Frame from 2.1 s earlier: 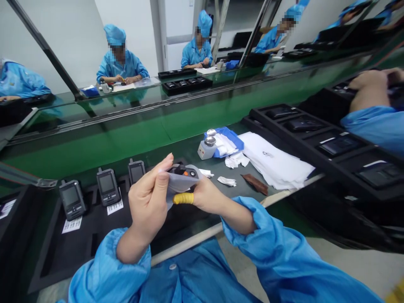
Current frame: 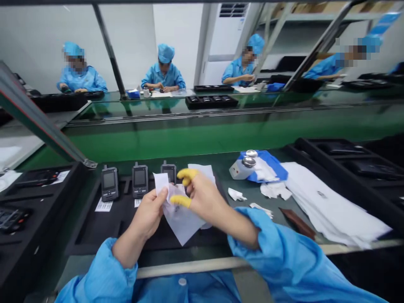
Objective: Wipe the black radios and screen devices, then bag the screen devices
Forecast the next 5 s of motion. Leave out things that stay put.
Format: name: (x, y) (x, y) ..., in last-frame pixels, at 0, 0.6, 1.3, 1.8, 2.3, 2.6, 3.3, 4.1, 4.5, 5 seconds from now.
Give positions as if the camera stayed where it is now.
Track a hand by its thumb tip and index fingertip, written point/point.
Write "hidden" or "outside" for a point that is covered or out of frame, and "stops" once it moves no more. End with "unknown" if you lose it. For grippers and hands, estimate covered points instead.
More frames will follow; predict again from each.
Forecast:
black handheld screen device: (169, 173) (169, 173) (189, 151) (210, 135) (181, 155) (188, 150) (194, 161) (185, 174) (184, 176) (192, 199)
white translucent bag: (180, 210) (166, 218) (167, 209) (160, 207) (157, 207) (152, 194) (159, 195) (161, 204) (176, 194) (200, 191)
left hand: (172, 188)/(176, 194) (155, 191)/(157, 190) (168, 192)/(162, 192) (172, 189)/(170, 191) (166, 198)/(160, 196) (159, 194)/(155, 191) (161, 195)/(157, 193) (167, 200)/(164, 198) (168, 188)/(169, 184) (178, 170)/(182, 184)
right hand: (170, 197)/(173, 179) (168, 166)/(169, 166) (195, 127)/(194, 131) (270, 67)/(234, 91) (217, 100)/(205, 113) (218, 103)/(208, 115) (216, 126)/(210, 131) (190, 140)/(188, 144) (180, 152)/(179, 155) (211, 195)/(194, 155)

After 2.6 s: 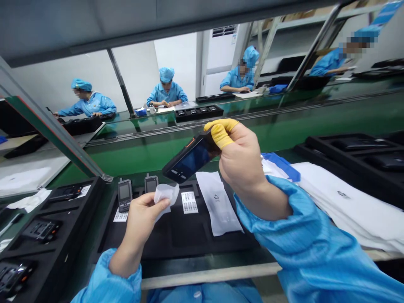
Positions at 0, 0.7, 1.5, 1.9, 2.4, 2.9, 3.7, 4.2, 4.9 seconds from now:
black handheld screen device: (191, 158) (198, 167) (190, 179) (190, 182) (198, 202) (187, 216) hidden hidden hidden
white translucent bag: (165, 199) (170, 200) (173, 209) (186, 198) (205, 192) (189, 202) (186, 203) (184, 207) (184, 207)
white translucent bag: hidden hidden hidden hidden hidden hidden (324, 181) (341, 176) (145, 230)
left hand: (170, 199)/(167, 197) (173, 200)/(169, 199) (178, 205)/(175, 204) (178, 193)/(179, 190) (185, 176)/(189, 188) (175, 171)/(179, 173) (181, 200)/(170, 188) unknown
right hand: (210, 121)/(205, 130) (211, 138)/(208, 142) (193, 150)/(191, 154) (186, 161)/(185, 164) (213, 194)/(198, 163) (181, 196)/(181, 193) (324, 177)/(333, 178) (342, 159)/(337, 161) (159, 174)/(157, 170)

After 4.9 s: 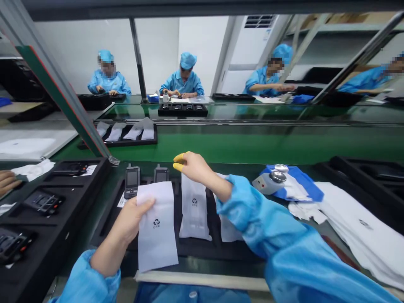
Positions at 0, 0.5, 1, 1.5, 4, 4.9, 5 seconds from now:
black handheld screen device: (162, 175) (162, 174) (181, 159) (180, 175) hidden hidden hidden
white translucent bag: (157, 226) (155, 227) (157, 223) (156, 227) (161, 207) stops
white translucent bag: hidden hidden hidden hidden (290, 162) (112, 237) (117, 231)
left hand: (160, 196)/(159, 197) (147, 193)/(149, 196) (164, 197)/(160, 194) (159, 198)/(157, 203) (196, 196)/(188, 184) (114, 203)/(116, 204) (114, 205)/(115, 202)
right hand: (174, 167)/(172, 163) (160, 159)/(161, 161) (192, 123)/(188, 130) (182, 146)/(180, 151) (290, 167)/(289, 171) (127, 166)/(131, 165) (127, 166)/(130, 167)

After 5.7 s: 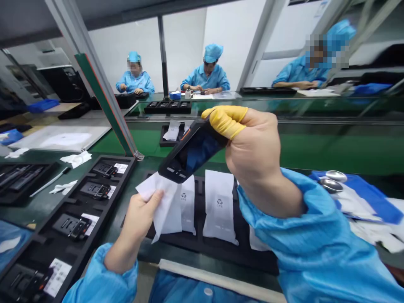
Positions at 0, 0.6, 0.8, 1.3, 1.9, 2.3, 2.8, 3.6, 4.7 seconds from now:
black handheld screen device: (191, 151) (280, 143) (291, 145) (254, 146) (223, 172) (217, 176) (223, 176) (252, 162) (203, 179)
white translucent bag: (162, 205) (170, 195) (172, 189) (183, 200) (185, 207) (187, 209) (192, 219) (211, 195) (194, 204)
left hand: (168, 190)/(166, 190) (167, 171)/(167, 180) (173, 172)/(167, 184) (189, 187)/(180, 185) (180, 187)/(179, 179) (174, 186)/(178, 173) (192, 190)/(185, 175) (205, 184)/(204, 170) (185, 183)/(188, 175)
right hand: (210, 106)/(206, 116) (318, 75)/(298, 93) (334, 75)/(316, 91) (292, 84)/(266, 100) (221, 132)/(215, 137) (213, 138)/(208, 141) (219, 139)/(215, 142) (253, 125)/(243, 131) (198, 143)/(192, 151)

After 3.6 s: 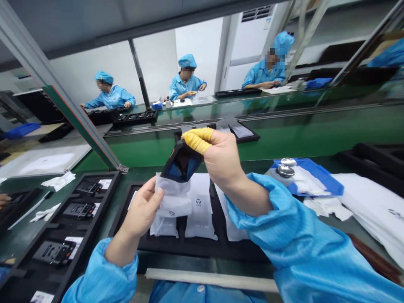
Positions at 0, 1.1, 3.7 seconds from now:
black handheld screen device: (182, 164) (156, 183) hidden
white translucent bag: (172, 196) (159, 207) (155, 156)
black foam four-slot tray: (184, 219) (184, 219) (176, 161)
left hand: (165, 187)/(169, 175) (150, 189)/(157, 182) (172, 171)/(169, 170)
right hand: (180, 136)/(182, 139) (147, 154)/(152, 161) (278, 258)/(265, 242)

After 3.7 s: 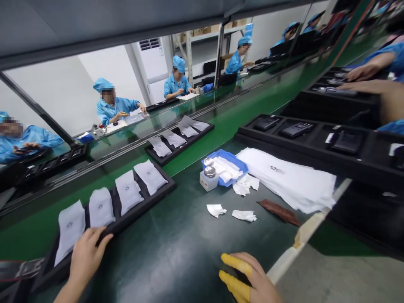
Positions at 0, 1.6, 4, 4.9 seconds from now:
black foam four-slot tray: (112, 212) (158, 154) stops
black foam four-slot tray: (322, 143) (357, 129) outside (112, 302)
black radio with belt clip: (398, 157) outside (171, 250) (173, 238)
black radio with belt clip: (346, 141) (371, 131) (131, 279) (132, 269)
left hand: (108, 233)/(106, 230) (281, 199)/(272, 182) outside outside
right hand: (236, 285)/(219, 276) outside unknown

